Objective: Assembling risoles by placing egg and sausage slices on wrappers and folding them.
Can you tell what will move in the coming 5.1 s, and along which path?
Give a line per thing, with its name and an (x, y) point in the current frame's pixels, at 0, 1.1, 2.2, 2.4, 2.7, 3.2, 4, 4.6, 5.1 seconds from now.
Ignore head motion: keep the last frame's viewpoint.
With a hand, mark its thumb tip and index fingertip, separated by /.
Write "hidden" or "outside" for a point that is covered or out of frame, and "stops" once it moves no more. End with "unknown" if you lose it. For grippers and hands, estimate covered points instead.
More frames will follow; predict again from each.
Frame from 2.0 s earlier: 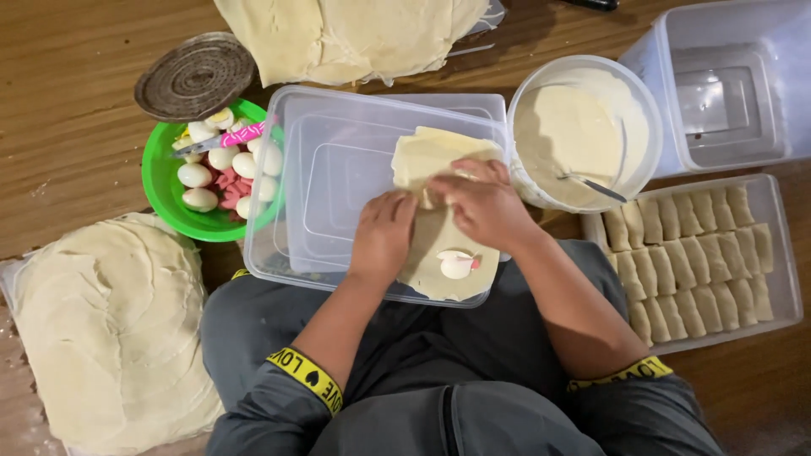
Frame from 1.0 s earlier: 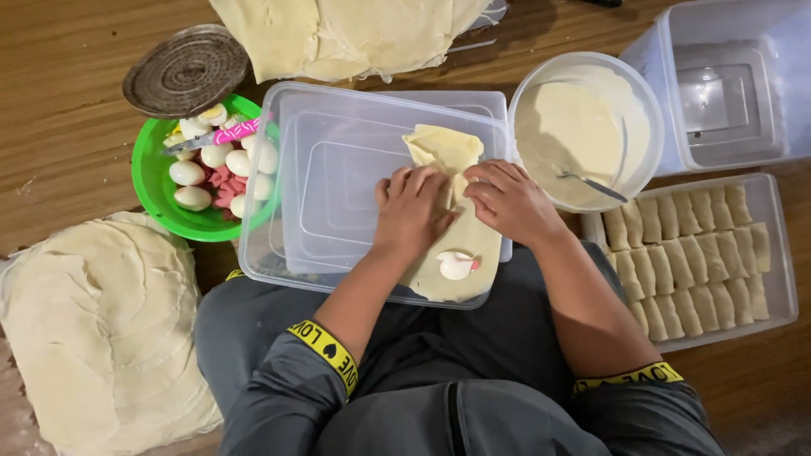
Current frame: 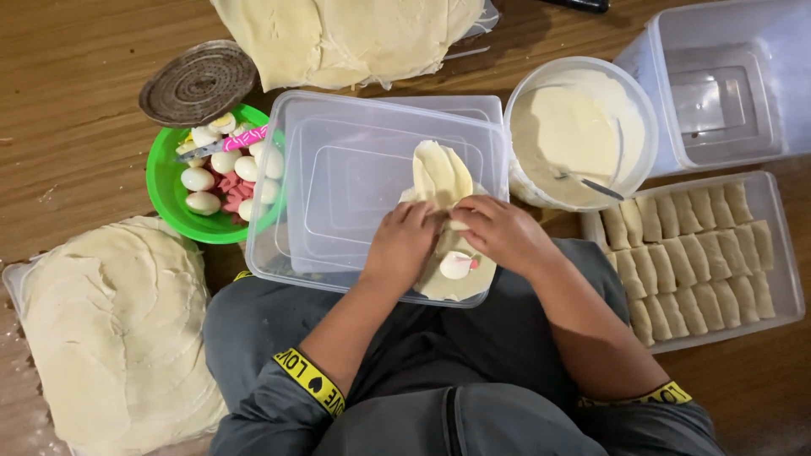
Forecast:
risole wrapper folded into a roll: (442, 184) (443, 207) (441, 188) (441, 184) (442, 181) (442, 172) (459, 166) (501, 214) (618, 284)
left hand: (437, 230)/(441, 212) (179, 166)/(169, 157) (432, 242)/(433, 219) (432, 228)/(431, 208) (439, 211)/(430, 193) (427, 180)/(435, 173) (434, 159)/(437, 149) (428, 171)/(493, 177) (488, 222)/(564, 245)
right hand: (465, 229)/(457, 211) (473, 189)/(471, 166) (457, 229)/(460, 219) (458, 233)/(462, 207) (460, 215)/(462, 205) (463, 191)/(455, 177) (477, 164)/(471, 159) (502, 203)/(500, 159) (583, 285)/(557, 243)

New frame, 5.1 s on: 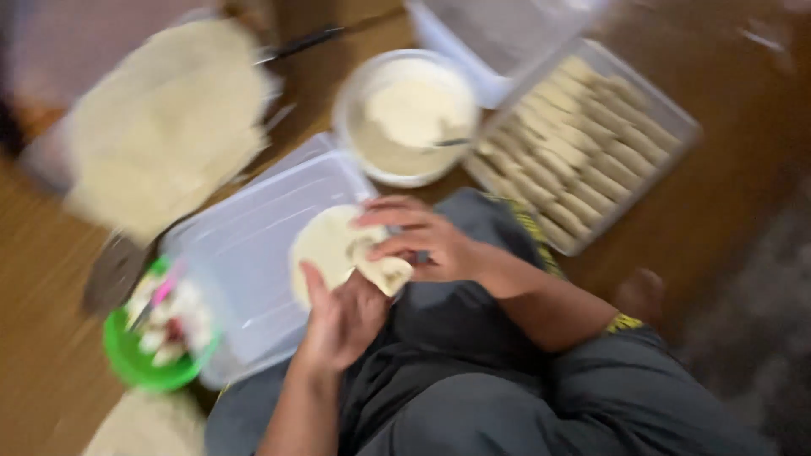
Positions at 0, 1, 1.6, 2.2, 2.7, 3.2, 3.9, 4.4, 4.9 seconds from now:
risole wrapper folded into a roll: (383, 267) (483, 173) (483, 183) stops
risole wrapper with egg and sausage filling: (332, 251) (332, 251) (308, 282) (330, 268) (330, 268) (330, 268) (329, 257) (328, 259) (338, 251)
metal spoon: (446, 143) (446, 143) (446, 143) (442, 143) (413, 188) (380, 226) (439, 166) stops
left hand: (299, 266)/(387, 243) (331, 329)/(331, 312) (354, 306)/(346, 305) (361, 324)/(346, 314) (354, 316)/(343, 314) (343, 329)/(339, 321) (332, 283)/(326, 284) (334, 316)/(318, 307) (349, 301)/(344, 291)
right hand: (400, 271)/(370, 248) (492, 182)/(495, 182) (385, 289)/(386, 283) (449, 146)/(461, 138) (437, 192)/(438, 189) (417, 226)/(414, 225) (379, 271)/(370, 259) (345, 302)/(323, 301) (392, 254)/(387, 250)

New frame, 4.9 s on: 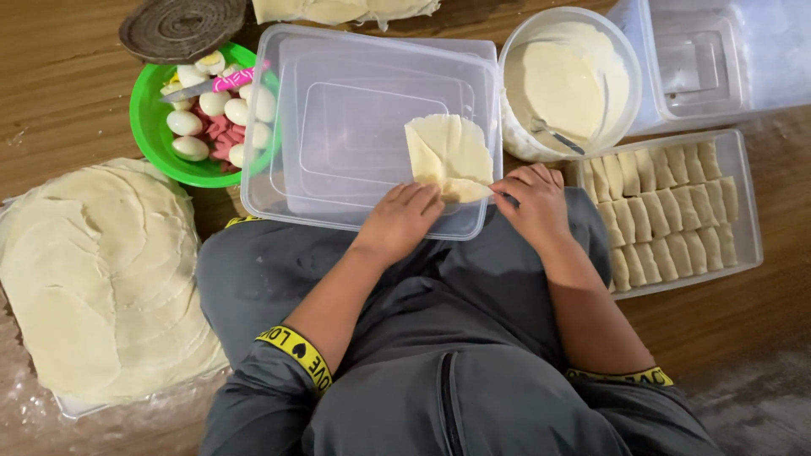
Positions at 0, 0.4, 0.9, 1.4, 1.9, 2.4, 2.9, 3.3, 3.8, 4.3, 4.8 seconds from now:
risole wrapper with egg and sausage filling: (449, 160) (443, 158) (439, 163) (440, 158) (439, 151) (448, 144) (448, 130) (472, 142) (481, 142) (583, 180) (593, 185)
clear plastic lid: (371, 130) (371, 130) (371, 130) (371, 130) (371, 130) (371, 130) (371, 130) (371, 130) (371, 130) (371, 130) (367, 147)
left hand: (438, 213)/(440, 201) (454, 207)/(446, 181) (436, 219)/(439, 189) (434, 197)/(433, 178) (422, 179)/(420, 158) (426, 171)/(425, 149) (425, 122)/(420, 113) (470, 161)/(474, 117) (461, 129)/(481, 115) (434, 216)/(439, 181) (284, 204)/(259, 189)
right hand: (494, 195)/(493, 187) (471, 192)/(469, 189) (458, 201)/(454, 180) (458, 202)/(459, 170) (465, 169)/(464, 160) (462, 161)/(455, 138) (476, 138)/(464, 114) (486, 135)/(495, 90) (491, 196)/(506, 110) (595, 179)/(587, 158) (592, 190)/(594, 182)

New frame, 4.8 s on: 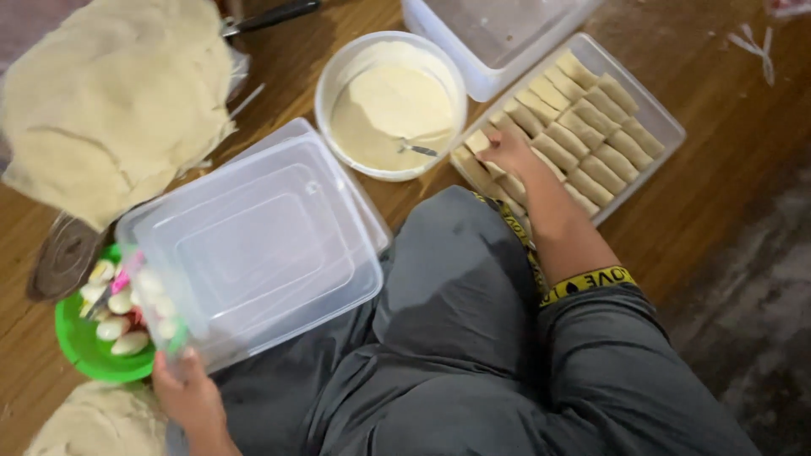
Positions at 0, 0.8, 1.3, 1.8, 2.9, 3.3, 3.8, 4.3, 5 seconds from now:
thin round risole wrapper: hidden hidden outside outside outside outside outside (296, 304) (315, 208)
clear plastic lid: (251, 251) (257, 219) stops
left hand: (188, 356)/(162, 355) outside outside outside outside outside outside (214, 314)/(233, 323) (267, 253)/(271, 237)
right hand: (482, 157)/(483, 148) (432, 124)/(453, 123) unknown

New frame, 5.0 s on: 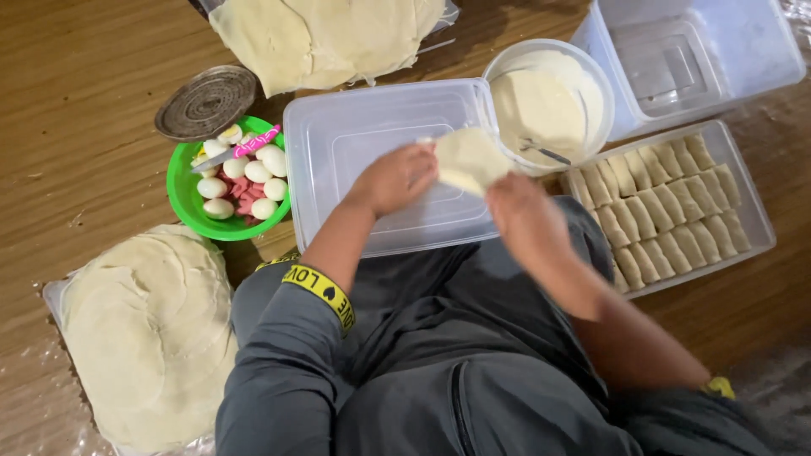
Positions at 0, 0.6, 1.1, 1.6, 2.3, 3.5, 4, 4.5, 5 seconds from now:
thin round risole wrapper: (470, 160) (454, 188) (441, 179) (463, 216) (467, 170) (501, 144) (473, 122) (457, 172) (470, 190)
left hand: (436, 174)/(433, 166) (342, 207)/(341, 189) (401, 200)/(402, 188) (468, 202)/(468, 201) (450, 156)/(449, 157) (468, 146)/(463, 136) (454, 132)/(444, 135) (444, 250)/(444, 217) (341, 140)/(344, 126)
right hand: (489, 201)/(492, 197) (490, 221)/(488, 213) (465, 148)/(468, 140) (484, 205)/(480, 147) (516, 154)/(519, 154) (524, 130)/(522, 126) (513, 126)/(515, 119) (492, 224)/(491, 213) (404, 18)/outside

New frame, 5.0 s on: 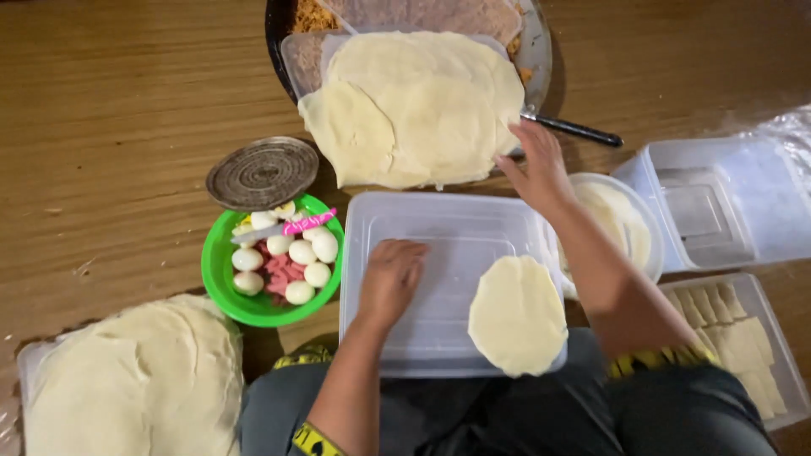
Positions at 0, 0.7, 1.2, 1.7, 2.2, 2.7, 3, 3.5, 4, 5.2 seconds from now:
thin round risole wrapper: (450, 129) (450, 129) (448, 135) (455, 133) (458, 133) (455, 137) (450, 146) (436, 152) (415, 264) (414, 307)
left hand: (421, 261)/(429, 250) (374, 233)/(376, 221) (376, 230)/(379, 223) (379, 231)/(382, 225) (376, 228)/(383, 224) (376, 234)/(382, 227) (374, 231)/(381, 227) (365, 228)/(367, 219) (354, 251)/(347, 246) (369, 308)/(367, 305)
right hand: (497, 160)/(510, 129) (421, 100)/(408, 72) (433, 92)/(434, 89) (451, 99)/(450, 84) (473, 120)/(480, 109) (476, 159)/(481, 139) (473, 172)/(477, 148) (434, 174)/(428, 154) (400, 262)/(387, 229) (461, 306)/(457, 300)

